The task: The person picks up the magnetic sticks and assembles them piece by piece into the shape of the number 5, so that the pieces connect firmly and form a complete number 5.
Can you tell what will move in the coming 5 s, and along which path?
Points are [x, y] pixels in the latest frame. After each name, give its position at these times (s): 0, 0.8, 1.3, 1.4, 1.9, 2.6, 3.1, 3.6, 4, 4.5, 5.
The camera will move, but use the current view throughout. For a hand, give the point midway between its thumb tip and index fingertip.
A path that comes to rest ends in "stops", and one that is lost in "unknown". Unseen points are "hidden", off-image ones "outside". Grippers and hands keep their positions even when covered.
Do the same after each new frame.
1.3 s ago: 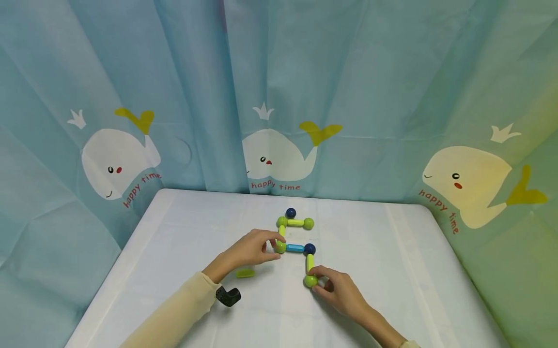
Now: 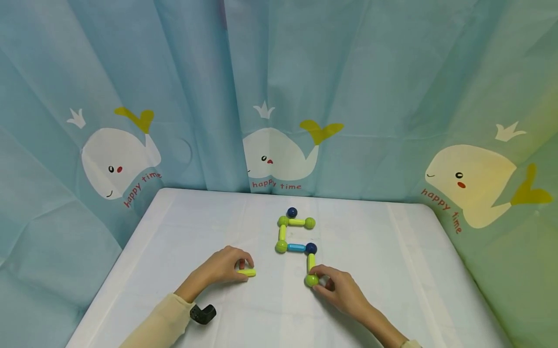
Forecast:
lime green magnetic stick: [247, 273] [247, 272] [253, 270] [257, 269] [279, 268] [293, 273] stops
left hand: [261, 274] [261, 273] [268, 272] [272, 271] [295, 270] [308, 275] [311, 276] [311, 272] [307, 246] [305, 214] [306, 209]

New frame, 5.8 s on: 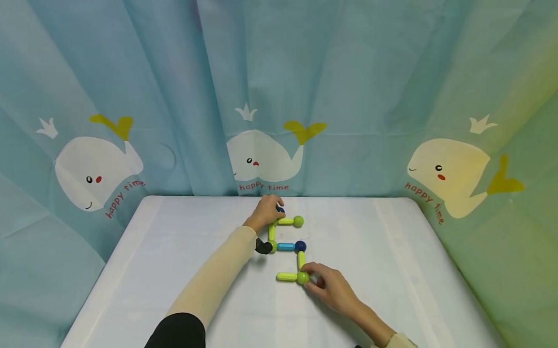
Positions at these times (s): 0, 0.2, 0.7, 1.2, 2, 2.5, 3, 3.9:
lime green magnetic stick: [287, 276] [287, 276] [287, 276] [287, 276] [287, 276] [287, 276] [287, 276] [285, 265]
dark blue magnetic ball: [280, 211] [278, 209] [277, 207] [263, 221] [263, 270] [268, 273] [269, 274] [268, 265]
left hand: [295, 211] [293, 210] [293, 209] [277, 222] [278, 271] [282, 274] [283, 275] [283, 265]
right hand: [312, 278] [312, 278] [313, 278] [312, 277] [312, 276] [311, 275] [311, 275] [309, 265]

